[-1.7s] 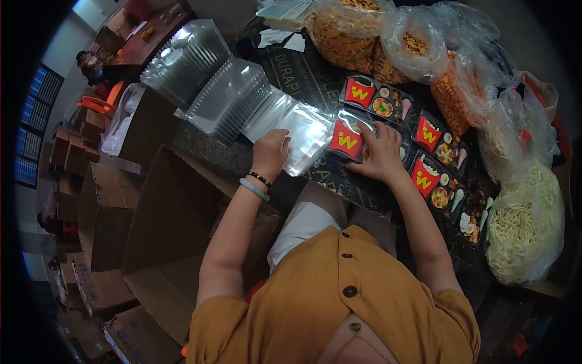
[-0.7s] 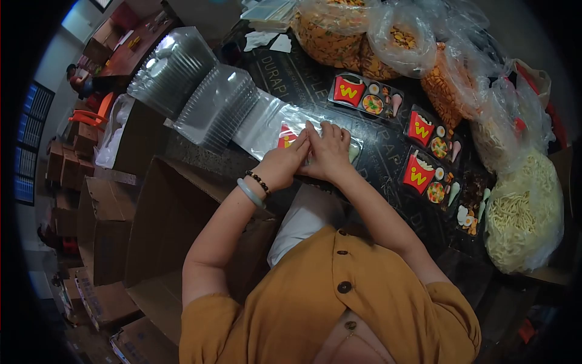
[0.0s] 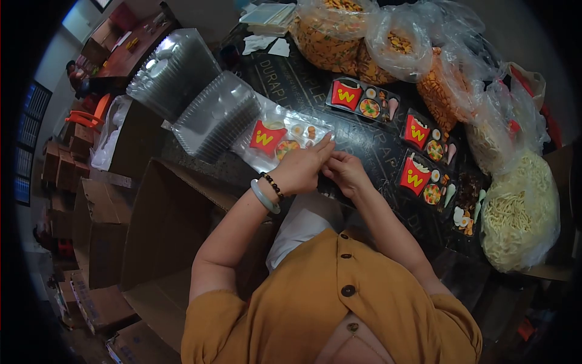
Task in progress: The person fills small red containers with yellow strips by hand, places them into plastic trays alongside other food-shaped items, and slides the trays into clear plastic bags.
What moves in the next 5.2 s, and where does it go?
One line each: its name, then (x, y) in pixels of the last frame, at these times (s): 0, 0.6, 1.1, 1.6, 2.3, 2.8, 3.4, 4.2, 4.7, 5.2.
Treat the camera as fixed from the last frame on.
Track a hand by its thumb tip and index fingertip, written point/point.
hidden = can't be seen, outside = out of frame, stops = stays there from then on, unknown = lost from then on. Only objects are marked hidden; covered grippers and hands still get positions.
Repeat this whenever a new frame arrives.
toy food tray with green spoon: (286, 145) (291, 137) (292, 139) (292, 136) (285, 134) (283, 127) (361, 247) (366, 241) (368, 242) (366, 236)
clear plastic bag: (284, 143) (294, 141) (294, 140) (296, 139) (285, 136) (285, 129) (365, 238) (369, 234) (370, 236) (369, 228)
large open cardboard box: (184, 241) (184, 241) (171, 242) (175, 226) (197, 238) stops
left hand: (313, 171)/(332, 142) (191, 181)/(170, 180) (206, 161)/(200, 149) (216, 140)/(206, 131) (326, 157)/(323, 133) (326, 162)/(333, 148) (374, 198)/(382, 195) (362, 195)/(369, 191) stops
right hand: (324, 157)/(322, 153) (342, 149)/(344, 142) (342, 155)/(342, 148) (342, 157)/(341, 150) (328, 149)/(328, 145) (317, 145)/(313, 146) (405, 217)/(403, 203) (373, 202)/(371, 193) (379, 205)/(376, 196) (443, 177)/(438, 173)

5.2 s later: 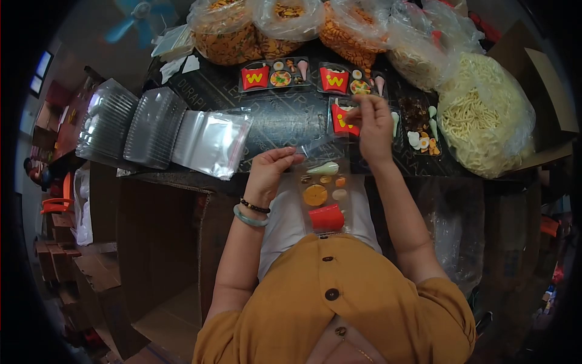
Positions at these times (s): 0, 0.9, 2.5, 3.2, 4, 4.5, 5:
toy food tray with green spoon: (325, 196) (324, 195) (316, 220) (315, 215) stops
clear plastic bag: (324, 187) (323, 188) (318, 219) (315, 215) stops
toy food tray with green spoon: (362, 120) (362, 120) (362, 120) (361, 124) (334, 132) stops
left hand: (292, 157)/(296, 149) (287, 157)/(289, 147) (341, 254)/(342, 226) (153, 137)/(142, 134) (149, 127)/(147, 134) (152, 132)/(149, 134) (138, 130)/(137, 127)
right hand: (360, 99)/(354, 99) (420, 99)/(413, 95) (454, 242)/(458, 237) (366, 157)/(368, 102) (361, 171)/(372, 127) (355, 170)/(361, 133) (337, 132)/(336, 118)

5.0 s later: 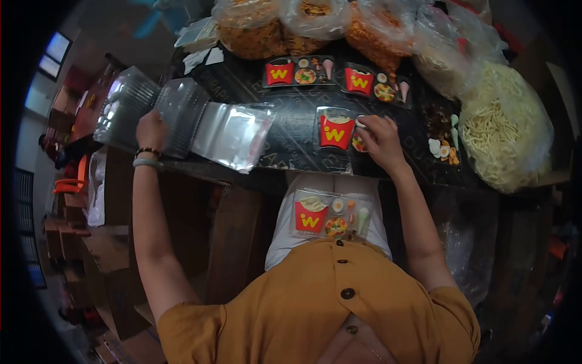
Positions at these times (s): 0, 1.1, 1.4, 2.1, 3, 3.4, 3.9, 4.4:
toy food tray with green spoon: (353, 133) (360, 129) (355, 126) (363, 130) hidden hidden (312, 131) (283, 146)
clear plastic tray lid: (180, 114) (354, 130) (354, 125) (360, 131) hidden hidden (316, 128) (289, 144)
left hand: (158, 119)/(157, 115) (305, 135)/(315, 137) (302, 135)/(309, 137) (335, 111)/(326, 96) (245, 150)/(241, 151) (240, 145)/(237, 152) (239, 153)/(244, 132) (229, 150)/(227, 129)
right hand: (360, 134)/(359, 120) (325, 119)/(331, 125) (331, 115)/(337, 117) (362, 166)/(358, 114) unknown

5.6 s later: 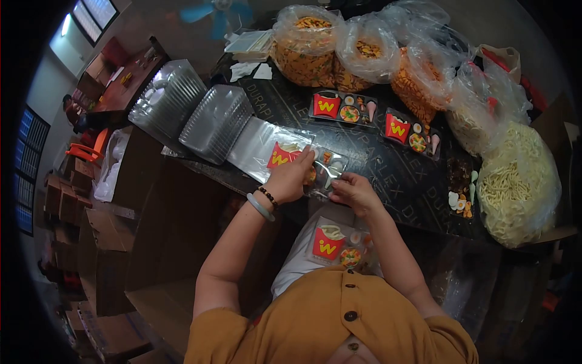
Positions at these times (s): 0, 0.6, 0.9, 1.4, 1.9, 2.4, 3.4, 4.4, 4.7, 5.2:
toy food tray with green spoon: (306, 166) (307, 163) (344, 204) (350, 228) (350, 235) (350, 236) (345, 239) (356, 246) stops
clear plastic tray lid: (306, 166) (307, 163) (344, 204) (350, 228) (350, 235) (350, 236) (345, 239) (356, 246) stops
clear plastic bag: (277, 155) (301, 163) (349, 205) (352, 219) (352, 228) (352, 230) (347, 238) (356, 246) stops
toy food tray with pink spoon: (411, 135) (411, 135) (411, 135) (411, 135) (411, 135) (411, 135) (411, 135) (411, 135) (410, 132) (393, 167)
left hand: (300, 180)/(310, 152) (332, 214)/(361, 187) (321, 199)/(383, 183) (339, 177)/(346, 178) (343, 187)/(353, 186) (346, 186)/(355, 183) (322, 214)/(325, 211) (347, 215)/(346, 203) (219, 117)/(209, 116) (221, 120)/(213, 127)
right hand: (333, 181)/(334, 176) (332, 184)/(330, 181) (373, 180)/(374, 160) (392, 176)/(393, 175) (345, 183)/(345, 176) (347, 183)/(344, 176) (383, 225)/(380, 222) (441, 213)/(452, 197) (399, 155)/(405, 114) (380, 194)/(386, 145)

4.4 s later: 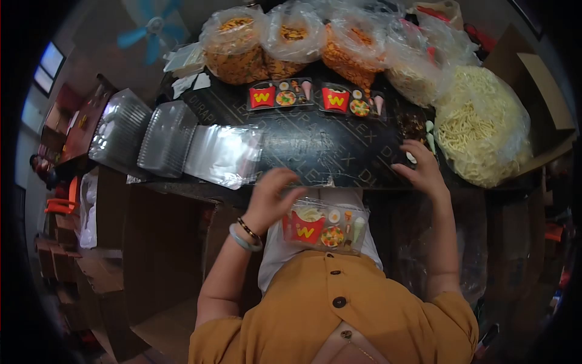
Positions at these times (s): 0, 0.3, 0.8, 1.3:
toy food tray with pink spoon: (352, 102) (349, 100) (335, 136) (323, 145)
left hand: (297, 192)/(292, 180) (164, 134)/(156, 135) (169, 136)/(164, 145) (165, 142)/(163, 142)
right hand: (398, 168)/(406, 149) (343, 124)/(340, 84) (330, 165)/(324, 117) (316, 175)/(311, 129)

